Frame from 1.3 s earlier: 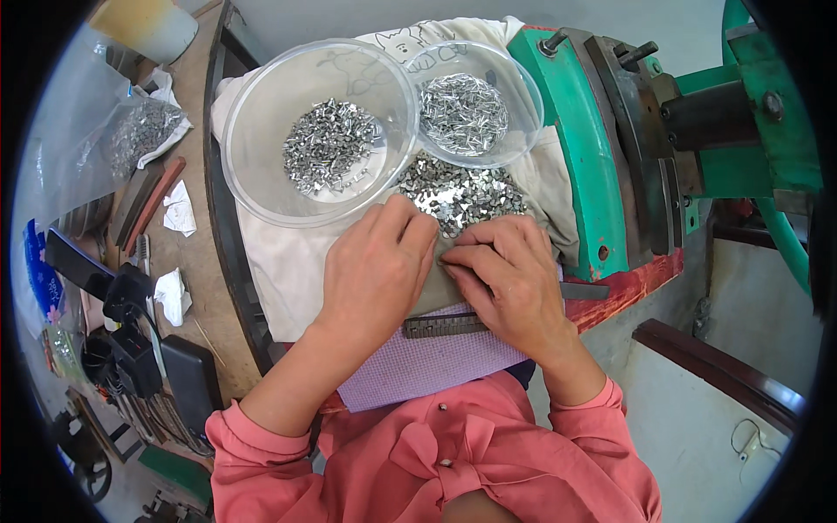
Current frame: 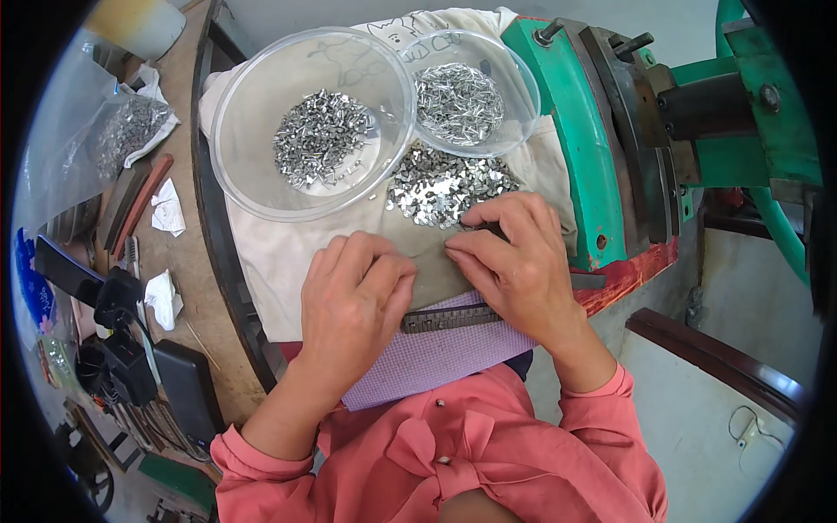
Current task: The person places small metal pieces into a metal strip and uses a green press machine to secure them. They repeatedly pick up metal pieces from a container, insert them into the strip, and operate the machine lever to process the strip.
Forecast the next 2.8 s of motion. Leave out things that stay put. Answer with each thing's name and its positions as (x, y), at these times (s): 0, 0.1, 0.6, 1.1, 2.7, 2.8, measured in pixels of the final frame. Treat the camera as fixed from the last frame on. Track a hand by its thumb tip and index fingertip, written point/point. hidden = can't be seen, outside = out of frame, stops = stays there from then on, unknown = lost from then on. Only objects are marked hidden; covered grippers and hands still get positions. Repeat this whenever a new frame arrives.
small silver metal piece: (446, 246) (446, 244) (455, 313) hidden hidden hidden
small silver metal piece: (416, 271) (421, 292) (426, 324) (427, 325) hidden hidden
left hand: (400, 280)/(403, 271) (405, 302)/(407, 292) (411, 333)/(414, 323) (412, 335)/(412, 322) (375, 307)/(373, 292) (374, 305)/(373, 290)
right hand: (462, 254)/(461, 240) (463, 252)/(463, 238) (465, 315)/(470, 306) (475, 258)/(476, 245) (456, 289)/(458, 279) (456, 284)/(457, 273)

